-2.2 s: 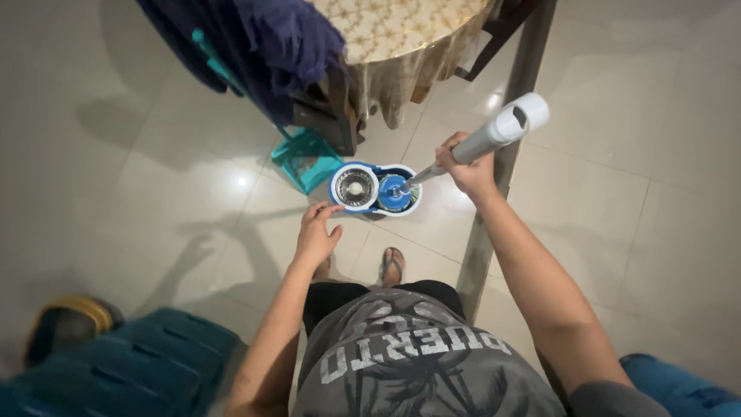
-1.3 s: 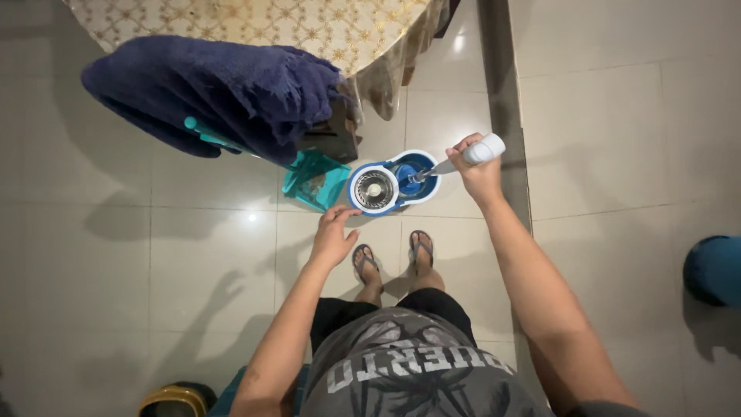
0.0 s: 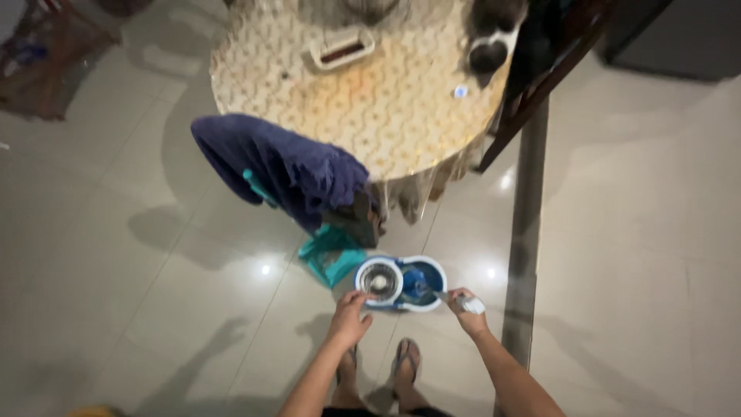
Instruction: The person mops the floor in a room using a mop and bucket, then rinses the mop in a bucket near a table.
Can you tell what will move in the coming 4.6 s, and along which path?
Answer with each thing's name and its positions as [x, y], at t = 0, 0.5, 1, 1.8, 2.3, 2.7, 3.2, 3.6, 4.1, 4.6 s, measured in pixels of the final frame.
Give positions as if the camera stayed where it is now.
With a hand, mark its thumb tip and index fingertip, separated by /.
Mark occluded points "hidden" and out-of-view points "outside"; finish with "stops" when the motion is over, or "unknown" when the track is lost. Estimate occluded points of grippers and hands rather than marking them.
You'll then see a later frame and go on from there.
spin mop with grey handle and blue head: [443, 297] [453, 283] [448, 277] [444, 280] [448, 299] [457, 283] [450, 278] [447, 276] [443, 285] [457, 276]
left hand: [371, 318]/[373, 297] [381, 306]/[382, 286] [389, 291]/[390, 272] [392, 296]/[394, 277] [390, 307]/[394, 288] [393, 301]/[396, 282] [397, 300]/[399, 281] [394, 293]/[396, 274] [375, 302]/[376, 281] [352, 292]/[354, 272]
right hand: [444, 297]/[449, 295] [461, 269]/[469, 272] [452, 269]/[458, 272] [451, 280]/[455, 281] [448, 313]/[455, 306] [462, 271]/[469, 274] [454, 278]/[460, 281] [448, 275]/[456, 278] [440, 286]/[446, 286] [470, 262]/[474, 262]

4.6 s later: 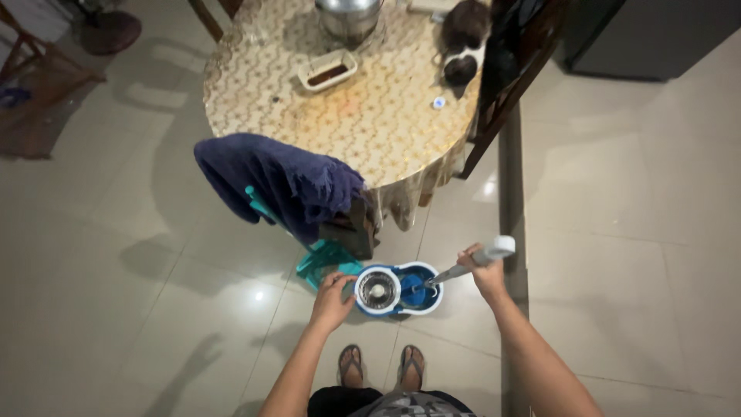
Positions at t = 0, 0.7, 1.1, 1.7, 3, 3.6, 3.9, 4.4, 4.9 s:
spin mop with grey handle and blue head: [452, 273] [444, 260] [408, 257] [376, 270] [372, 274] [385, 276] [384, 286] [380, 281] [371, 281]
left hand: [354, 298]/[355, 279] [339, 297]/[341, 276] [326, 298]/[328, 277] [311, 304]/[313, 283] [320, 302]/[324, 281] [322, 305]/[325, 284] [322, 307]/[327, 285] [325, 297]/[324, 277] [320, 307]/[323, 287]
right hand: [462, 259]/[466, 259] [460, 226]/[466, 236] [419, 226]/[427, 233] [383, 246]/[388, 254] [381, 249]/[390, 255] [394, 265]/[401, 270] [389, 287]/[394, 285] [381, 279]/[391, 276] [365, 280]/[371, 280]

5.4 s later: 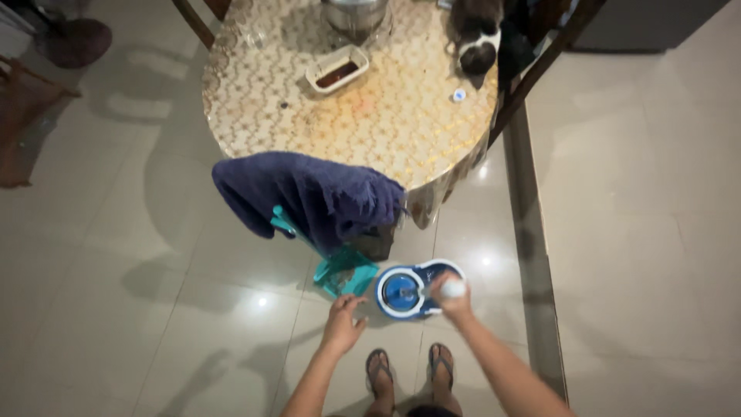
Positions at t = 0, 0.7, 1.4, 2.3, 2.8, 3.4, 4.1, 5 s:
spin mop with grey handle and blue head: [426, 292] [422, 303] [432, 294] [423, 294] [429, 291] [423, 290] [427, 289] [443, 287]
left hand: [366, 320]/[365, 299] [363, 323]/[365, 301] [369, 315]/[371, 295] [373, 326]/[376, 303] [365, 322]/[365, 299] [382, 326]/[378, 305] [387, 337]/[379, 316] [407, 324]/[400, 301]
right hand: [427, 289]/[433, 289] [419, 302]/[426, 305] [426, 295]/[434, 301] [416, 295]/[424, 298] [424, 292]/[435, 297] [419, 300]/[427, 298] [423, 296]/[430, 293] [444, 285]/[454, 285]

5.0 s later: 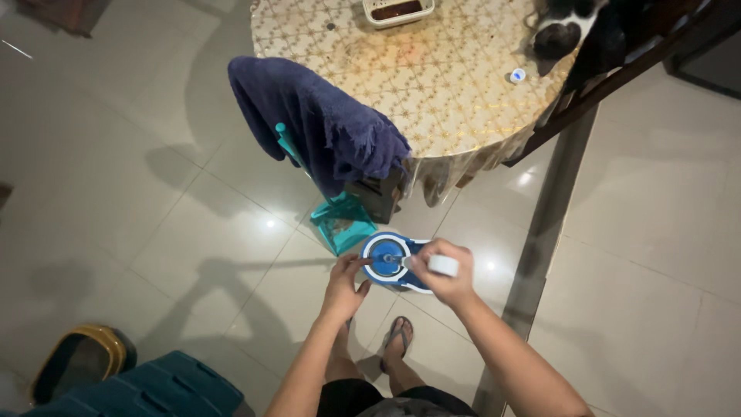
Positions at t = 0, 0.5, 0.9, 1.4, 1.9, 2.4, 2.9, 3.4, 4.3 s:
left hand: [368, 285]/[369, 262] [391, 292]/[387, 263] [425, 270]/[424, 266] [431, 266]/[433, 254] [412, 269]/[412, 262] [416, 277]/[419, 257] [415, 269]/[418, 249] [412, 275]/[416, 267] [410, 273]/[419, 258]
right hand: [411, 260]/[421, 263] [404, 259]/[413, 261] [409, 265]/[417, 267] [410, 264]/[419, 263] [392, 264]/[397, 262] [401, 259]/[409, 262] [413, 251]/[418, 253] [402, 278]/[408, 280] [412, 260]/[417, 262]

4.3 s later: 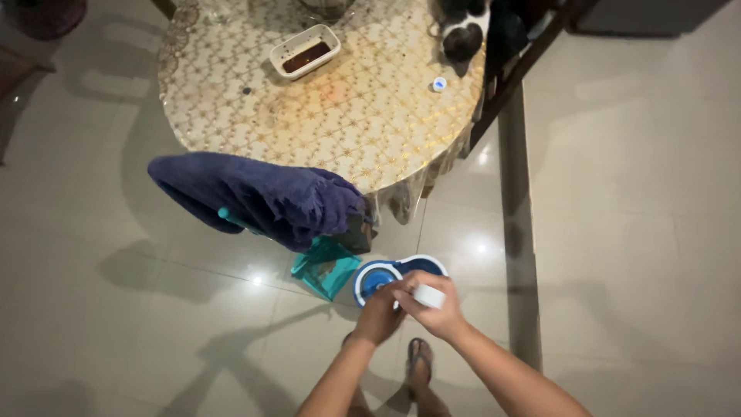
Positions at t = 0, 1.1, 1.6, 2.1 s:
spin mop with grey handle and blue head: [399, 291] [385, 300] stops
left hand: [404, 308]/[408, 290] [383, 309]/[392, 305] stops
right hand: [400, 300]/[406, 301] [371, 310]/[378, 306] [370, 304]/[377, 304] [382, 306]/[389, 309]

